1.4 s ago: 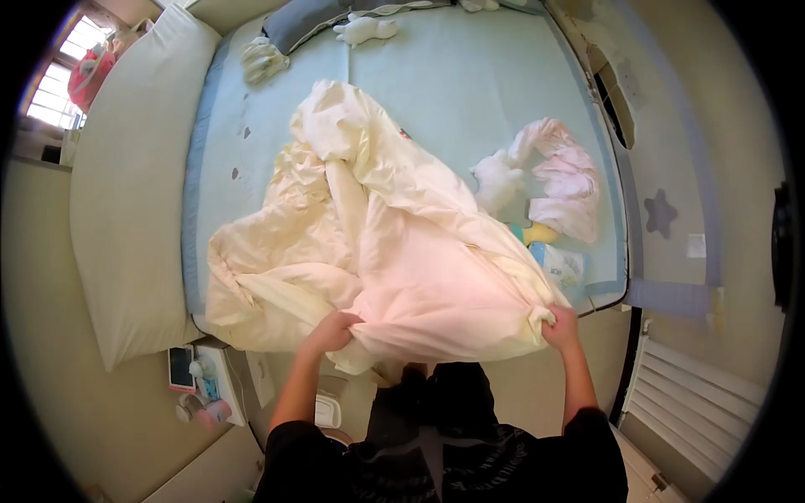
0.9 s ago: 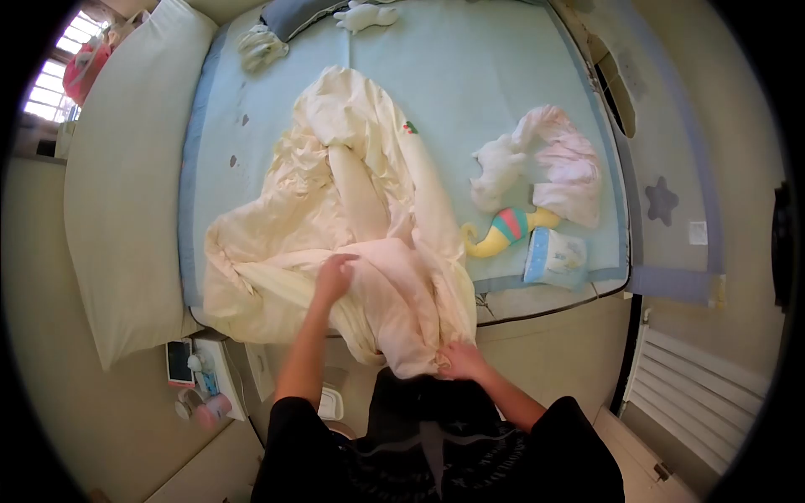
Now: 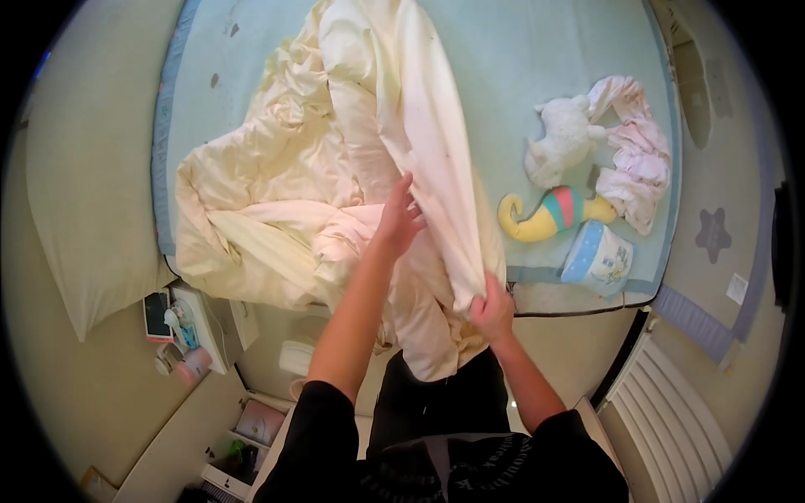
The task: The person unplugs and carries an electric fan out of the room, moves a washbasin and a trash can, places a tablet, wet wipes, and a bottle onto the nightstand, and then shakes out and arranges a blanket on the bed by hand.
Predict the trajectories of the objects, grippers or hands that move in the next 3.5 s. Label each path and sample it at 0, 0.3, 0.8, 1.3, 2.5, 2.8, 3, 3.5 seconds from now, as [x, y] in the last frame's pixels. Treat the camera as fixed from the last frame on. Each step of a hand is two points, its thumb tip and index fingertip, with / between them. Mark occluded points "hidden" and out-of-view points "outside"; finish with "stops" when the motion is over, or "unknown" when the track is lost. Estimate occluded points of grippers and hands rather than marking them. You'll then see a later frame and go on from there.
cream blanket: [358, 189] [370, 194] [370, 202] [359, 210] [336, 243] [349, 254] [353, 252] [338, 266]
left hand: [411, 177]/[421, 180] [439, 222]/[440, 221] [418, 264]/[420, 253] [383, 216]/[368, 210] [352, 309]/[338, 304] [393, 255]/[373, 229] [378, 237]/[369, 238] [276, 278]/[271, 271]
right hand: [481, 295]/[482, 278] [443, 360]/[444, 352] [437, 291]/[450, 265] [404, 360]/[404, 348] [424, 306]/[419, 294] [442, 311]/[439, 309] [448, 307]/[443, 303] [452, 274]/[458, 253]

